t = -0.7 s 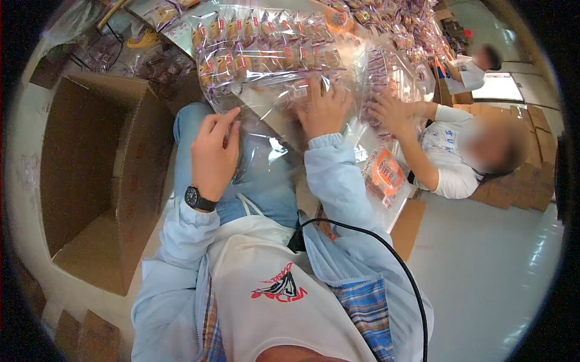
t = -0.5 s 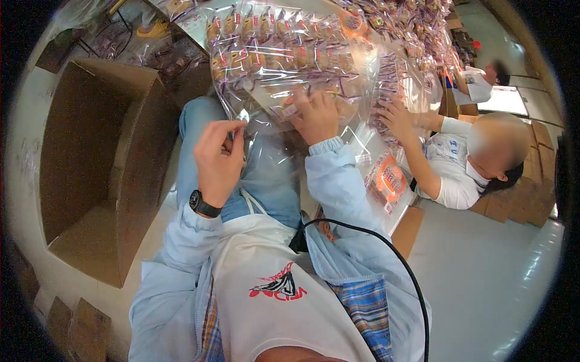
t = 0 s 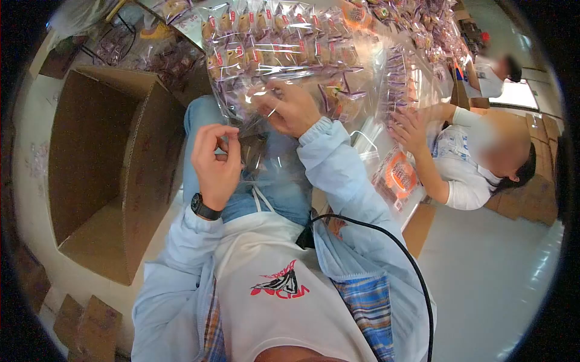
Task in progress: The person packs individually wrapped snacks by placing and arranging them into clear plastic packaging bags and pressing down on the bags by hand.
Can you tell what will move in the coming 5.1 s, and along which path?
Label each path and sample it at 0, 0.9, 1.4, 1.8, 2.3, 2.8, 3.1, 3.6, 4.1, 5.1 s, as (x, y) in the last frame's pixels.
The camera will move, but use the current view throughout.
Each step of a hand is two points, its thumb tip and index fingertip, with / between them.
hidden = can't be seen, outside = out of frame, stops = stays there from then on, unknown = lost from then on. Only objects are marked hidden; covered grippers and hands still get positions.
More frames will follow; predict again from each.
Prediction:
clear plastic bag with rows of snacks: (283, 77) (288, 73) (287, 71) (289, 70) (288, 71) (308, 58) (311, 60) (304, 60) (303, 58) (300, 57)
wrapped cake with purple edges: (256, 100) (255, 102) (254, 104) (239, 106) (241, 108) (276, 92) (277, 98) (269, 94) (269, 92) (258, 87)
wrapped cake with purple edges: hidden hidden (312, 93) (303, 92) (292, 91) (327, 72) (329, 73) (325, 71) (306, 79) (287, 72)
wrapped cake with purple edges: (333, 91) (333, 91) (333, 91) (333, 91) (333, 91) (333, 91) (333, 91) (333, 91) (333, 91) (340, 69)
wrapped cake with purple edges: (348, 107) (348, 107) (348, 107) (348, 107) (348, 107) (348, 107) (348, 107) (348, 107) (348, 107) (342, 84)
left hand: (232, 137)/(235, 131) (237, 130)/(234, 126) (248, 125)/(220, 100) (257, 126)/(236, 97) (250, 123)/(223, 98) (292, 98)/(254, 78) (292, 112)/(266, 92) (277, 108)/(260, 84) (277, 112)/(259, 86) (266, 106)/(248, 87)
right hand: (264, 113)/(253, 99) (267, 114)/(259, 92) (280, 110)/(267, 104) (257, 106)/(246, 92) (285, 109)/(289, 82) (322, 83)/(326, 65) (290, 114)/(283, 87) (314, 94)/(319, 66) (305, 90)/(319, 77) (330, 85)/(356, 66)

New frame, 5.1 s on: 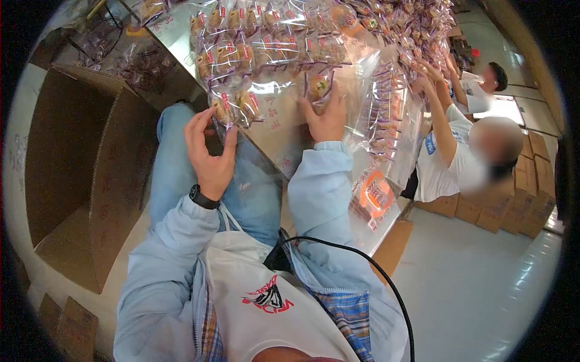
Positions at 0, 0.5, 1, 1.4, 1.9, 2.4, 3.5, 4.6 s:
wrapped cake with purple edges: (223, 109) (223, 108) (223, 109) (218, 108) (213, 104) (212, 102) (209, 104) (199, 103)
wrapped cake with purple edges: (317, 86) (271, 98) (274, 99) (264, 103) (258, 90) (259, 88) (254, 90) (252, 85)
wrapped cake with purple edges: (319, 102) (293, 115) (286, 114) (292, 125) (283, 106) (282, 90) (276, 85) (275, 86)
left hand: (231, 129)/(212, 109) (232, 131)/(214, 110) (234, 130)/(214, 108) (244, 127)/(207, 99) (236, 118)/(203, 89) (224, 121)/(202, 92) (231, 134)/(198, 92) (196, 132)/(189, 107)
right hand: (306, 102)/(336, 82) (268, 118)/(290, 86) (267, 118)/(284, 80) (283, 112)/(276, 92) (281, 77)/(275, 68) (295, 78)/(288, 69) (260, 112)/(268, 83) (256, 128)/(291, 89)

